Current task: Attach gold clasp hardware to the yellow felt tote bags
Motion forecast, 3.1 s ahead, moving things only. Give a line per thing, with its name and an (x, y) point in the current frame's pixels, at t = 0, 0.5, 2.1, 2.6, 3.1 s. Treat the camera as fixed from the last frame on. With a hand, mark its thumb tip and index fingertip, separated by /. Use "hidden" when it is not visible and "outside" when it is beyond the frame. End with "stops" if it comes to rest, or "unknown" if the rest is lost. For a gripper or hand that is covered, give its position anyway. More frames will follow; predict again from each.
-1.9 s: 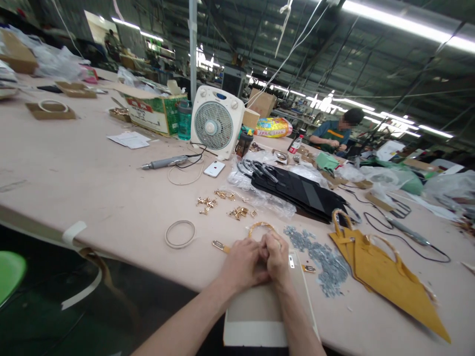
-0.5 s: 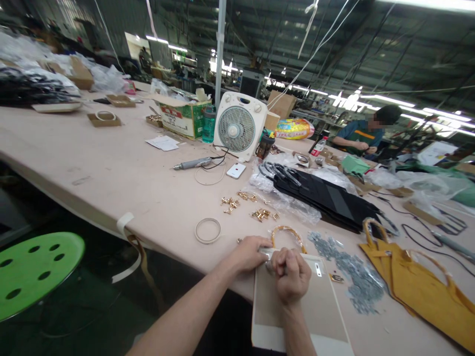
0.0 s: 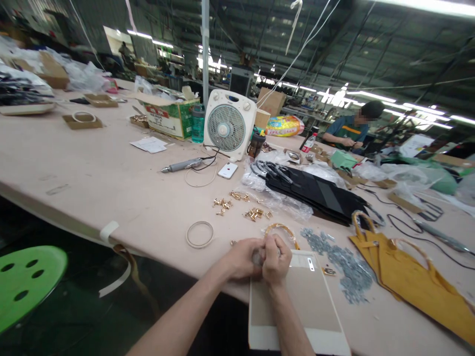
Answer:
beige-backed bag panel with yellow handle: (295, 302) (292, 302) hidden hidden (291, 285)
grey cylindrical pressing tool: (259, 257) (262, 244) (367, 303) (448, 340) hidden
left hand: (263, 270)/(271, 261) (269, 279)/(269, 260) unknown
right hand: (271, 237)/(266, 254) (268, 223)/(265, 238) (359, 274)/(341, 284) (425, 290)/(406, 295) (398, 303)/(390, 296)

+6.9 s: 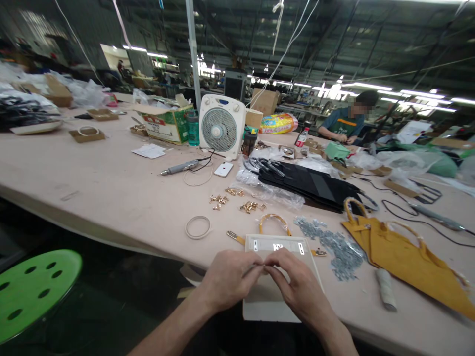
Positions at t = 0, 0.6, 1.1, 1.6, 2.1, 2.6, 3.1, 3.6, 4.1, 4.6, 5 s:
long strip of white tape: (191, 279) (224, 303) (264, 269) (258, 259) (234, 298) (255, 268) (245, 286) (235, 305) (234, 305) (229, 303) (187, 314)
left hand: (261, 268)/(266, 274) (259, 258)/(261, 263) (272, 264)/(273, 268) (264, 251)/(264, 250) (266, 259)/(267, 252) (262, 270)/(263, 241) (270, 275)/(275, 284) (263, 269)/(262, 275) (264, 268)/(262, 276) (264, 273)/(266, 266) (258, 272)/(259, 244)
right hand: (270, 269)/(266, 272) (300, 276)/(294, 279) (309, 244)/(306, 247) (303, 248)/(301, 245) (299, 237)/(297, 235) (266, 269)/(259, 265) (272, 273)/(269, 278) (289, 248)/(287, 251) (280, 242)/(278, 247) (276, 240)/(273, 235) (283, 238)/(279, 234)

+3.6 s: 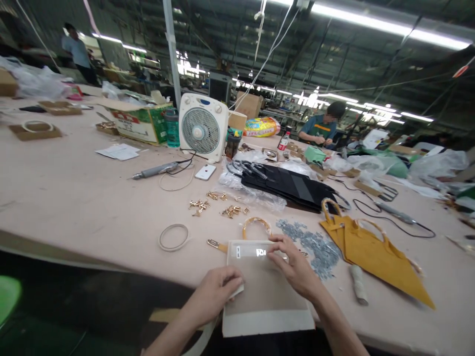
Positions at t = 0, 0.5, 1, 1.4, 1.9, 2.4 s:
long strip of white tape: (212, 326) (210, 326) (205, 325) (151, 349) (153, 329) outside
left hand: (244, 280)/(243, 287) (244, 279)/(243, 287) (244, 284)/(248, 275) (237, 285)/(240, 252) (240, 286)/(250, 278) (234, 280)/(235, 289)
right hand: (271, 255)/(268, 258) (261, 248)/(260, 253) (258, 245)/(255, 241) (264, 244)/(261, 240) (249, 288)/(241, 290) (250, 301)/(241, 306)

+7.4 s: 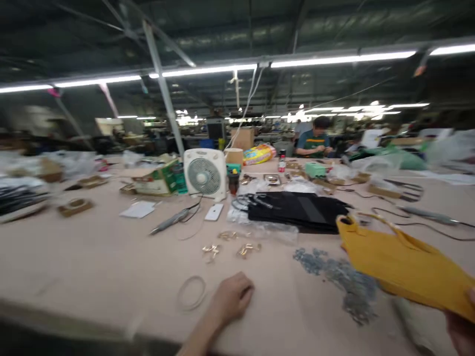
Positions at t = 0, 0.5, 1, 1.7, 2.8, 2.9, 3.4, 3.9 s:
thin roll of tape: (191, 293) (191, 293) (207, 298) (218, 310) (196, 305) (185, 300) (168, 299) (168, 299)
small gold clasp: hidden hidden hidden hidden hidden hidden (206, 254) (250, 271)
left hand: (250, 294)/(253, 297) (215, 330)/(223, 327) (205, 317)/(211, 302) (217, 341)/(230, 325) (205, 310)/(215, 310) (195, 304)/(207, 299) (202, 274)/(206, 256) (247, 265)/(247, 257)

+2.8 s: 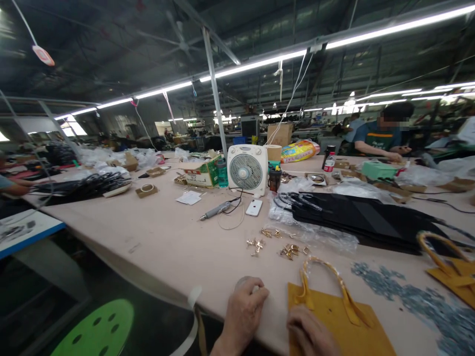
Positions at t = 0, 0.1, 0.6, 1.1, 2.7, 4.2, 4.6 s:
thin roll of tape: (248, 289) (237, 282) (221, 276) stops
small gold clasp: hidden hidden (256, 244) (307, 270) (323, 287) (348, 306) (339, 301)
left hand: (260, 296)/(269, 299) (249, 288)/(260, 287) (253, 262)/(256, 246) (305, 263)/(302, 256) (324, 290)/(318, 282) (351, 313)/(346, 296) (348, 309)/(336, 302)

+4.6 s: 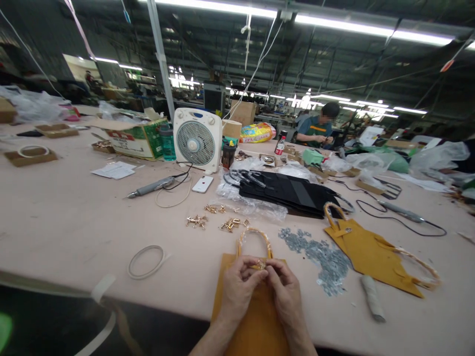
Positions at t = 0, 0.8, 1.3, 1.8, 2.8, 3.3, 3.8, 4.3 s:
small gold clasp: (260, 265) (265, 265) (262, 267) (261, 269) (278, 273) (260, 267) stops
left hand: (265, 271)/(258, 266) (262, 271)/(265, 265) (263, 270)/(263, 263) (263, 270)/(264, 265) (258, 281)/(256, 259) (238, 257)/(231, 246) (242, 251)/(256, 261) (239, 252)/(254, 260)
right hand: (268, 270)/(266, 265) (266, 269)/(266, 266) (267, 272)/(266, 273) (269, 269)/(264, 268) (278, 273)/(276, 267) (264, 264)/(264, 262) (267, 261)/(267, 260) (264, 268)/(263, 263)

